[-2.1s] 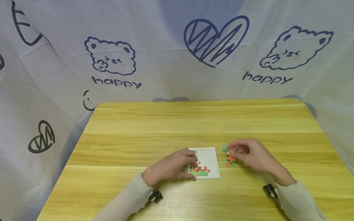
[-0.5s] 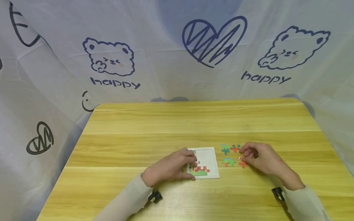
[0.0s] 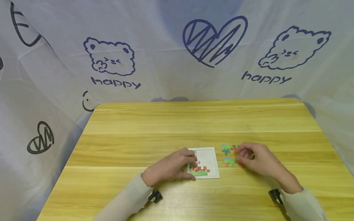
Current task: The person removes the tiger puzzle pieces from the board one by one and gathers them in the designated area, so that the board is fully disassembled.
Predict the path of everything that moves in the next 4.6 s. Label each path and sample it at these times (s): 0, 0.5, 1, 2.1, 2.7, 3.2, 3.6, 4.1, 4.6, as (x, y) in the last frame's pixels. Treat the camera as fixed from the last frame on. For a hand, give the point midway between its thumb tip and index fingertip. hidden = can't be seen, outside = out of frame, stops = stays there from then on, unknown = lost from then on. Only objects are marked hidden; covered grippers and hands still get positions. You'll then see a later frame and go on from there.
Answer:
orange and green edge puzzle piece: (201, 171) (201, 171) (201, 171) (202, 173) (211, 167) (228, 161) (235, 159) (249, 156) (254, 161)
right hand: (230, 154) (213, 158) (203, 168) (204, 168) (210, 163) (226, 157) (234, 155) (248, 152) (251, 156)

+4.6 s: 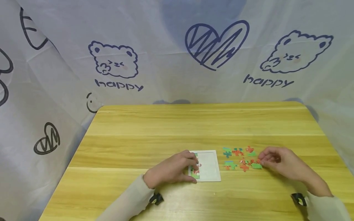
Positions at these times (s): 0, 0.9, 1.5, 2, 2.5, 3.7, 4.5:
right hand: (253, 159) (251, 157) (224, 158) (198, 153) stops

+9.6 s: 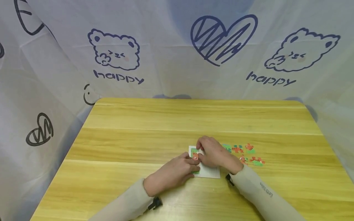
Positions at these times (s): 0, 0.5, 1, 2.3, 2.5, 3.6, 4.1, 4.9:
green corner puzzle piece with tiger ear: (195, 153) (196, 153) (202, 151) (252, 168) (242, 174) (234, 178) stops
left hand: (195, 171) (194, 171) (194, 170) (195, 170) (195, 170) (194, 170) (195, 164) (193, 162)
right hand: (196, 150) (195, 150) (200, 147) (247, 163) (237, 169) (218, 166) (200, 163) (196, 160)

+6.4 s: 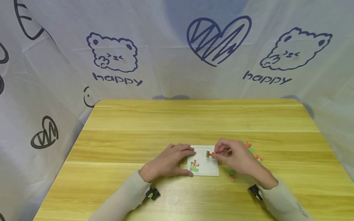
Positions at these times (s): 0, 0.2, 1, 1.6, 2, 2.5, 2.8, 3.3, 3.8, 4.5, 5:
tiger face edge puzzle piece: (210, 154) (221, 158) (243, 171) (245, 173) stops
green corner puzzle piece with orange tail: (195, 166) (195, 166) (195, 166) (195, 166) (195, 166) (195, 166) (195, 166) (195, 166) (192, 166) (194, 168) (208, 165)
right hand: (211, 154) (221, 156) (239, 167) (243, 169) (243, 167) (227, 159) (210, 159) (194, 160) (192, 163) (193, 161) (206, 159)

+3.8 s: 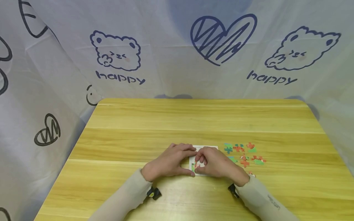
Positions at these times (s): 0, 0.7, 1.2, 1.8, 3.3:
green corner puzzle piece with orange tail: (194, 167) (197, 168) (210, 166) (232, 165) (265, 175)
right hand: (194, 163) (195, 161) (208, 160) (228, 158) (261, 168)

